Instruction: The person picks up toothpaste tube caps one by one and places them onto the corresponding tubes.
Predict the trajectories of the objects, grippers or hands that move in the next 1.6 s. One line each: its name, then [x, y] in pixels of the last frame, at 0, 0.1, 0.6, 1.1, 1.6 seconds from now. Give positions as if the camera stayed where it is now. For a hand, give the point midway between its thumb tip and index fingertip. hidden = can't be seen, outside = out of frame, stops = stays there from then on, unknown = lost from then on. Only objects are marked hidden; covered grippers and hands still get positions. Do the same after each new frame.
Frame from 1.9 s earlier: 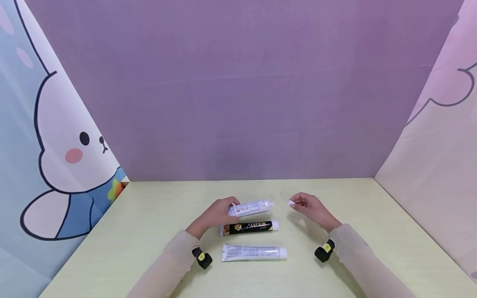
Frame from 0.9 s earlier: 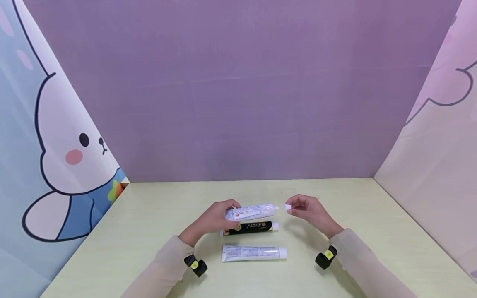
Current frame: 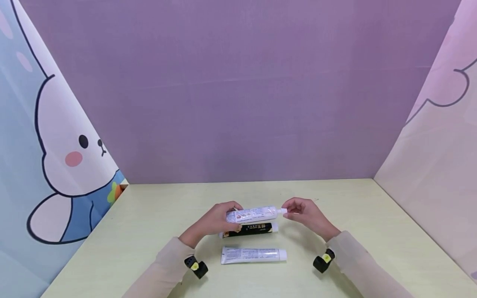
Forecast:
white patterned toothpaste tube: hidden [253, 215] [255, 211] [257, 207] [256, 205]
small white toothpaste cap: hidden [284, 211] [285, 208] [285, 202] [286, 201]

